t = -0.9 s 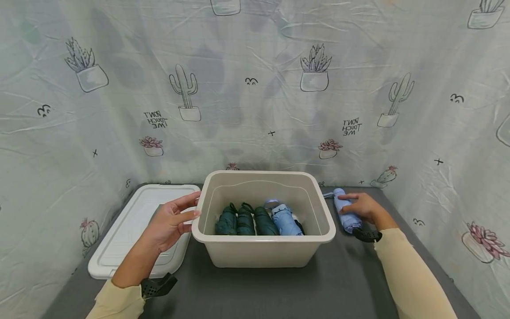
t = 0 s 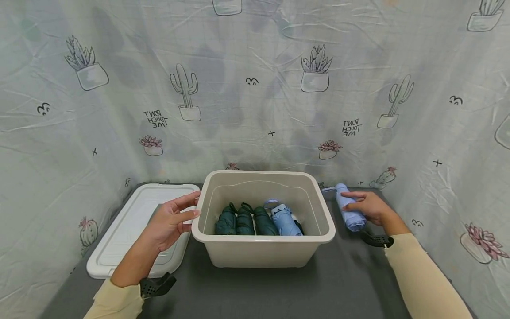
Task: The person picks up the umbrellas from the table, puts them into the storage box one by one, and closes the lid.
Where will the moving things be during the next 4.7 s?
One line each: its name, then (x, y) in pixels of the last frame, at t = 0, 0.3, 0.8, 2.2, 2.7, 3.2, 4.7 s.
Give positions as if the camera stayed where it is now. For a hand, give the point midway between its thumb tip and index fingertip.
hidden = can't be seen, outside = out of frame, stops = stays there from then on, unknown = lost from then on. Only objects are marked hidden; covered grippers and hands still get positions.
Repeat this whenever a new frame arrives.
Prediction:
light blue folded umbrella: (350, 207) (351, 206) (351, 204) (353, 192) (344, 189) (326, 190) (292, 210)
right hand: (340, 203) (341, 201) (341, 199) (343, 184) (334, 180) (316, 182) (279, 203)

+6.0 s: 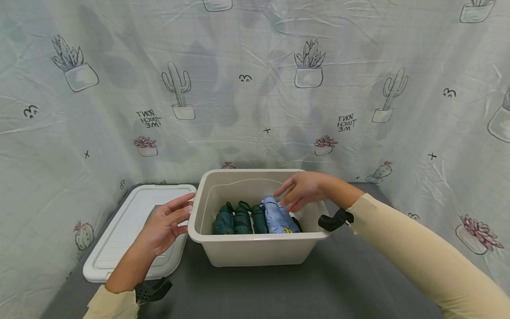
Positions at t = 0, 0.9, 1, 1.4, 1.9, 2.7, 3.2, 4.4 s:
left hand: (190, 201) (171, 207) (168, 207) (162, 208) (156, 208) (156, 218) (152, 218) (148, 222)
right hand: (277, 202) (288, 198) (290, 198) (301, 200) (312, 215) (312, 241) (315, 242) (318, 241)

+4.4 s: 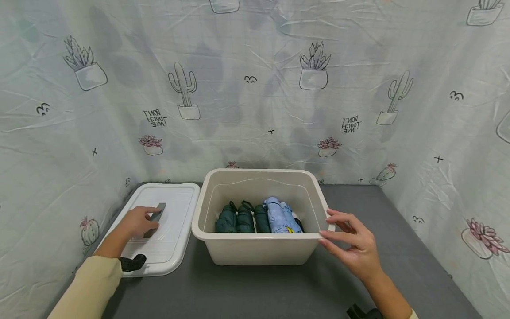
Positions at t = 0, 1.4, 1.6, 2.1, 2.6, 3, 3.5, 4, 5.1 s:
white box lid with gray handle: (149, 226) (149, 222) (147, 220) (145, 214) (145, 206) (146, 197) (152, 188) (158, 183) (198, 178)
left hand: (153, 219) (153, 217) (152, 215) (149, 208) (148, 199) (149, 189) (155, 179) (162, 173) (199, 166)

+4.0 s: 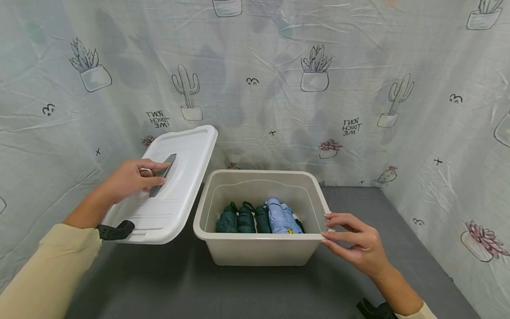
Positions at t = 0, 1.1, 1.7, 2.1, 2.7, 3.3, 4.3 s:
white box lid with gray handle: (161, 183) (200, 177) (230, 184) (244, 186) (256, 189) (263, 191) (264, 199)
left hand: (164, 173) (201, 166) (226, 176) (238, 179) (251, 185) (260, 188) (262, 197)
right hand: (324, 242) (325, 243) (325, 243) (325, 243) (326, 241) (339, 232) (323, 235)

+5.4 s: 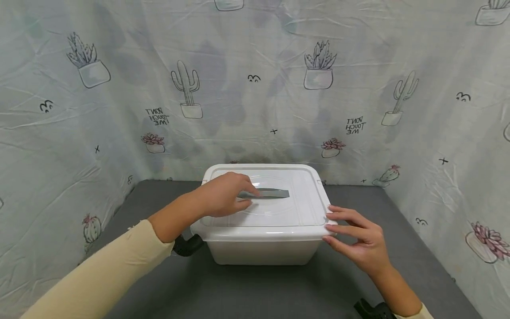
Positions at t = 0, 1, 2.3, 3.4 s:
left hand: (253, 202) (214, 183) unknown

